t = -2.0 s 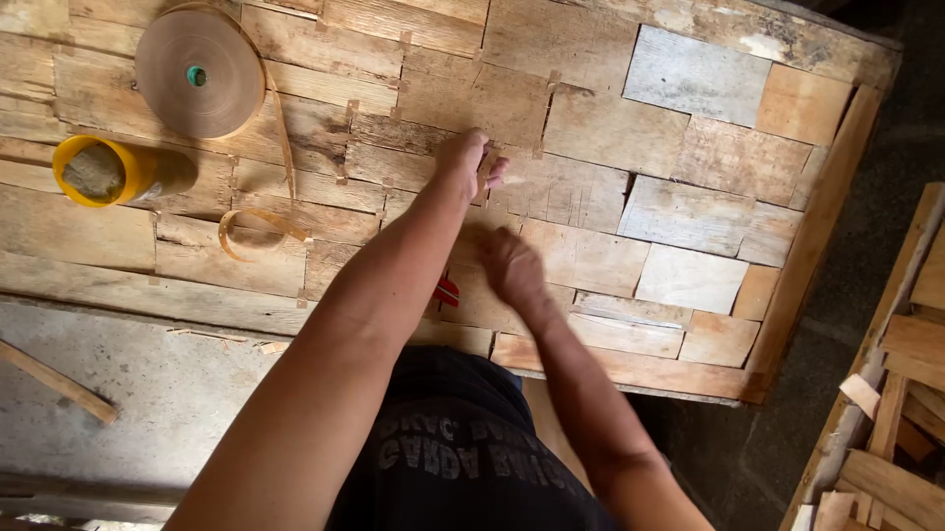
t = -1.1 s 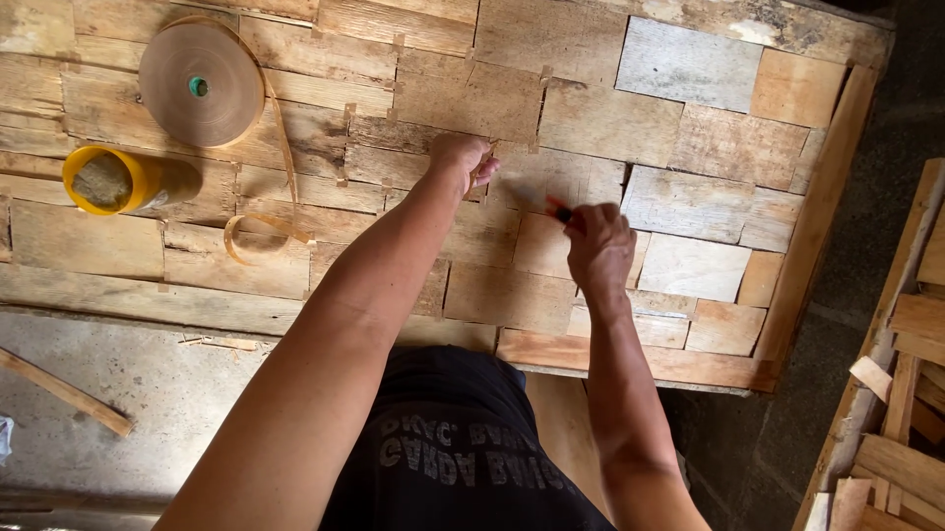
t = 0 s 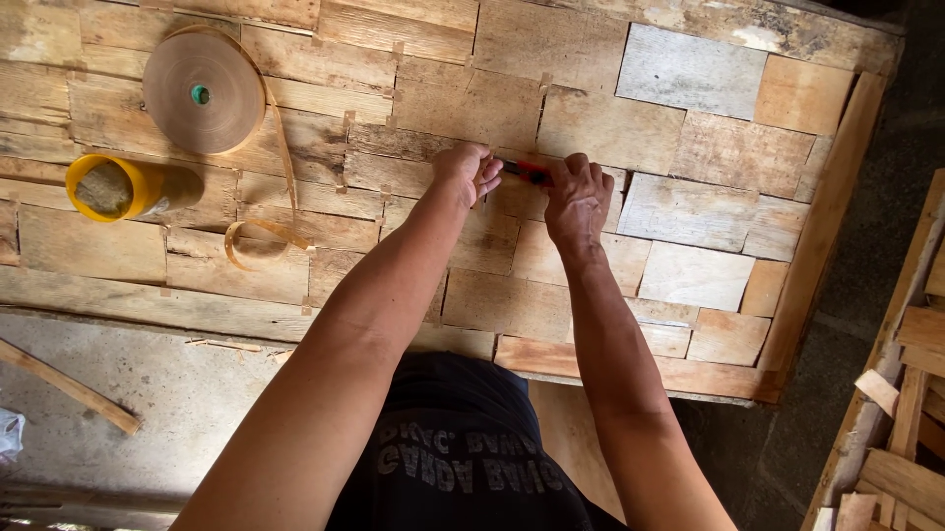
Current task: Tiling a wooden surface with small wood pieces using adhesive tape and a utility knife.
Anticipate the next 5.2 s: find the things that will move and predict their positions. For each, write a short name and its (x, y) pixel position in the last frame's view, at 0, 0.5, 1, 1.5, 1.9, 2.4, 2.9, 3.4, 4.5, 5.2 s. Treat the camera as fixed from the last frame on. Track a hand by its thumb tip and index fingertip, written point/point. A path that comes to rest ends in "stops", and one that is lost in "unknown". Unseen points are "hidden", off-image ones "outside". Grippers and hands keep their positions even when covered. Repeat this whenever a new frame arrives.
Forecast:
red utility knife: (534, 174) (463, 253) (427, 268) (427, 268) (427, 268) (458, 260) (525, 152) (527, 160) (513, 156) (537, 159)
short strip of brown tape: (486, 176) (366, 223) (274, 380) (268, 402) (254, 385) (204, 366) (219, 406) (268, 443) (267, 433) (270, 426)
left hand: (486, 149)/(490, 150) (346, 188)/(364, 196) (240, 363)/(268, 356) (226, 392)/(259, 379) (209, 376)/(250, 362) (158, 354)/(202, 344) (169, 413)/(202, 391) (224, 449)/(259, 429) (220, 434)/(257, 416) (221, 425)/(263, 407)
right hand: (546, 184)/(536, 164) (478, 246)/(466, 227) (454, 149)/(473, 147) (446, 153)/(465, 145) (425, 263)/(422, 244) (449, 271)/(463, 257) (483, 173)/(492, 170) (478, 162)/(489, 167) (474, 163)/(485, 164) (489, 158)/(499, 164)

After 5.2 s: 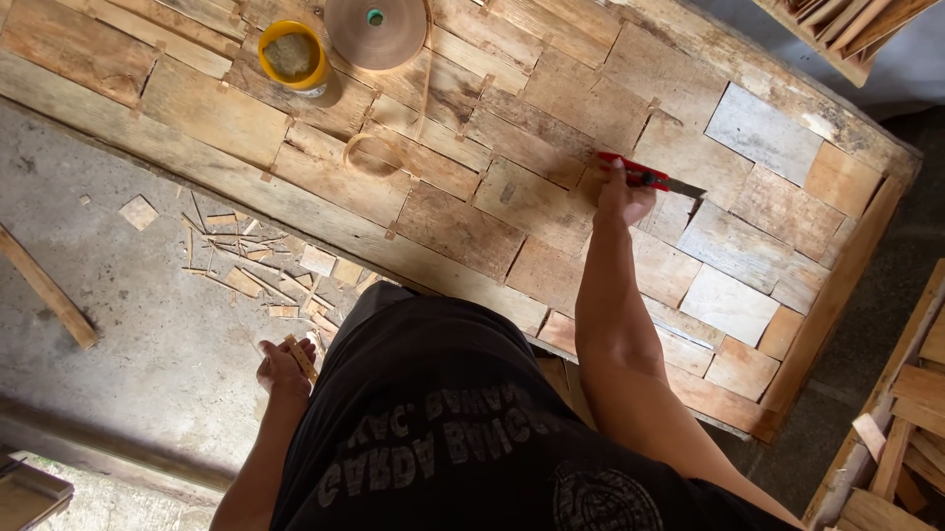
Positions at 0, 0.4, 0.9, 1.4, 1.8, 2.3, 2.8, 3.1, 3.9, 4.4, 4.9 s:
red utility knife: (648, 176) (641, 171) (623, 186) (642, 185) (631, 188) (632, 192) (683, 207) (690, 217) (666, 218) (677, 225) (656, 236)
short strip of brown tape: (301, 360) (300, 359) (300, 357) (305, 356) (309, 347) (310, 346) (311, 344) stops
left hand: (257, 342)/(298, 340) (256, 343)/(296, 340) (259, 341)/(299, 338) (265, 340)/(305, 336) (271, 331)/(311, 328) (273, 329)/(313, 328) (276, 328)/(313, 326) (277, 325)/(315, 326) (280, 323)/(317, 326) (281, 320)/(318, 324) (287, 319)/(322, 324)
right hand: (615, 161)/(621, 168) (608, 158)/(611, 162) (595, 193)/(599, 192) (600, 195)/(605, 196) (601, 201)/(601, 202) (601, 208)/(599, 208) (644, 207)/(644, 206) (645, 219)/(653, 220) (635, 228)/(643, 227) (642, 228)/(651, 228) (626, 247)/(634, 250)

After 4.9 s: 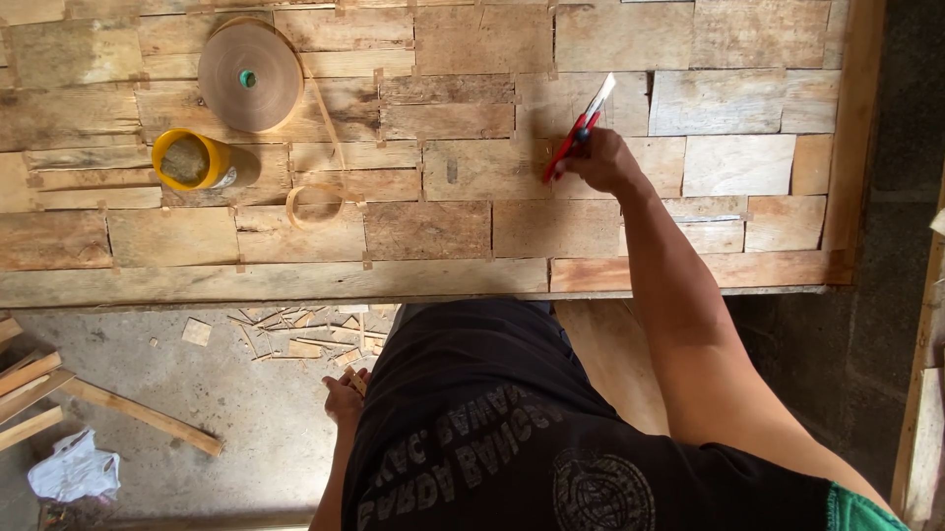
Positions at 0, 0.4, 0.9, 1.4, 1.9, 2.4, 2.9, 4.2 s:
red utility knife: (579, 130) (578, 165) (553, 174) (497, 157) (484, 165) (386, 170) (422, 156) (344, 215)
short strip of brown tape: (357, 383) (359, 383) (362, 385) (374, 402) (370, 417) (286, 385) (225, 288) (206, 291)
left hand: (320, 379)/(355, 366) (323, 377)/(358, 365) (325, 379)/(358, 366) (336, 405)/(367, 386) (331, 424)/(363, 401) (249, 381)/(279, 370) (214, 273)/(230, 271) (172, 255)/(214, 262)
right hand: (561, 155)/(571, 153) (557, 191)/(565, 186) (533, 202)/(539, 198) (477, 190)/(485, 180) (466, 204)/(472, 196) (378, 205)/(388, 192) (405, 179)/(413, 171) (323, 236)/(330, 232)

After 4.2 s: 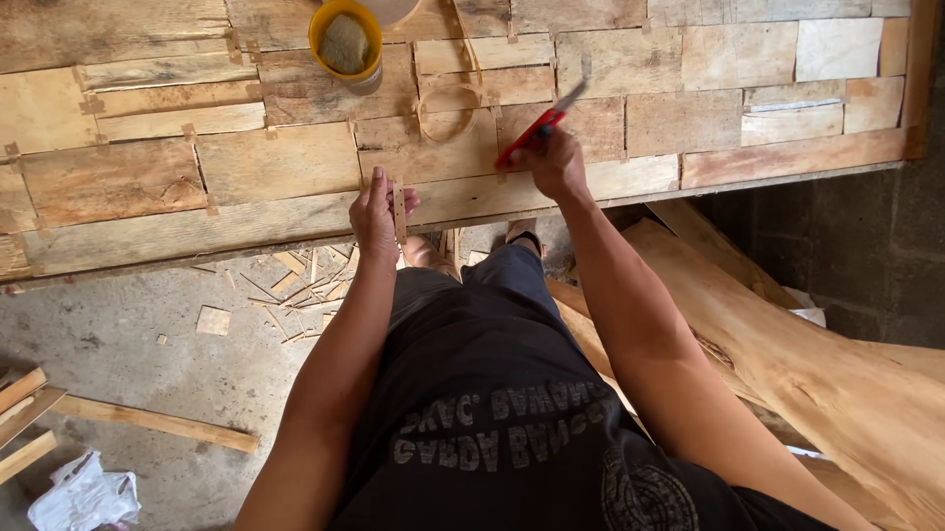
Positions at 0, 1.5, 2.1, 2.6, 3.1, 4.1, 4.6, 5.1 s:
red utility knife: (543, 121) (667, 159) (663, 147) (717, 161) (721, 121) (742, 78) (729, 82) (737, 71)
short strip of brown tape: (399, 211) (404, 219) (402, 217) (401, 217) (406, 218) (575, 132) (543, 145) (550, 145)
left hand: (377, 169)/(396, 182) (380, 169)/(398, 189) (379, 172)/(395, 191) (374, 171)/(394, 191) (375, 177)/(401, 192) (583, 102)/(573, 117) (548, 113)/(545, 127) (553, 112)/(552, 128)
right hand: (517, 147)/(522, 143) (631, 155)/(643, 159) (643, 141)/(644, 147) (683, 146)/(692, 154) (702, 122)/(707, 126) (713, 75)/(719, 84) (708, 82)/(711, 89) (712, 71)/(714, 77)

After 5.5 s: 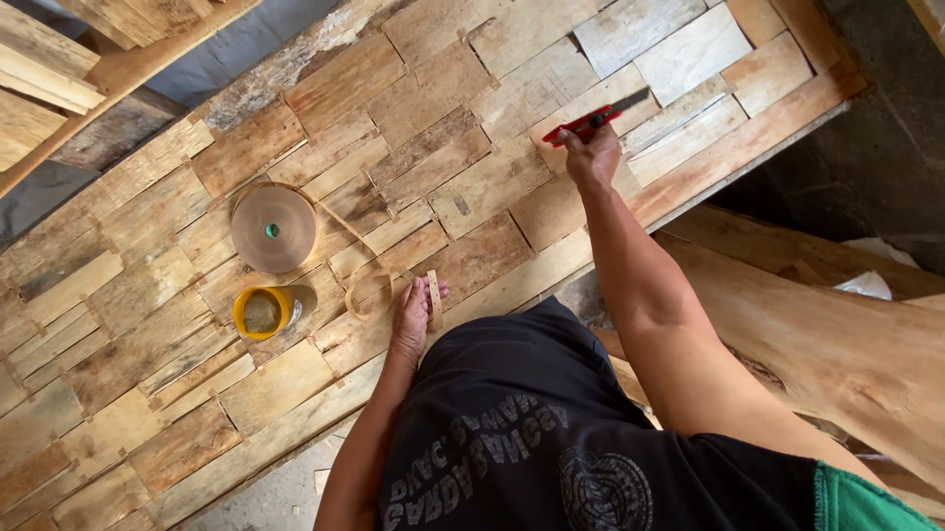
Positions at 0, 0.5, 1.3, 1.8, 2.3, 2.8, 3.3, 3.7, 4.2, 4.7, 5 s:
red utility knife: (594, 118) (582, 108) (588, 117) (544, 119) (559, 125) (576, 139) (684, 149) (679, 145) (602, 138) (540, 101) (537, 102)
right hand: (565, 128)/(581, 126) (546, 125)/(561, 122) (550, 137)/(565, 132) (522, 132)/(535, 127) (527, 149)/(541, 144) (547, 151)/(555, 144) (644, 151)/(658, 149) (641, 148)/(655, 146) (570, 148)/(586, 137) (512, 108)/(527, 98) (510, 115)/(523, 110)

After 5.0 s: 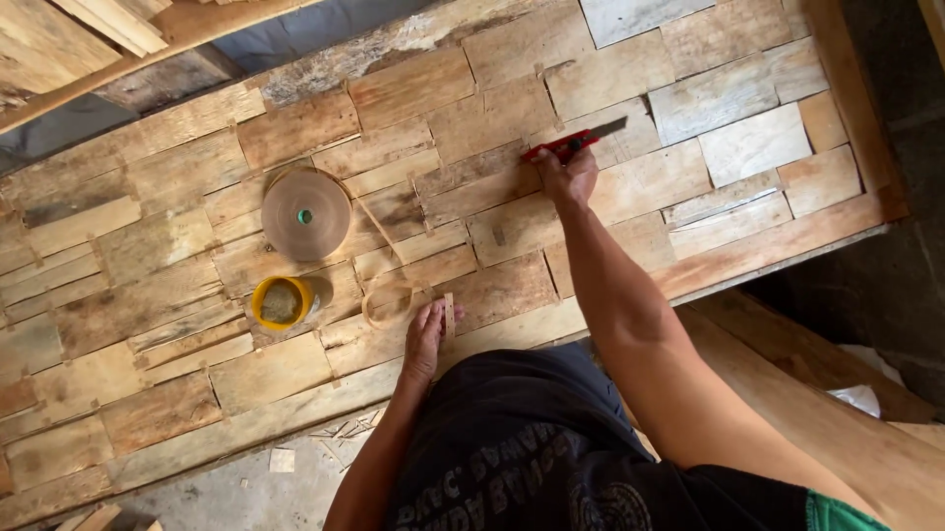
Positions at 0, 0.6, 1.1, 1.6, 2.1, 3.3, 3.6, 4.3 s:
red utility knife: (573, 142) (577, 111) (574, 111) (579, 100) (589, 92) (526, 34) (519, 22) (519, 47)
right hand: (545, 150)/(558, 147) (544, 126)/(561, 124) (542, 128)/(551, 130) (542, 124)/(555, 121) (557, 97)/(573, 97) (506, 63)/(516, 55) (491, 49)/(500, 43) (500, 87)/(507, 82)

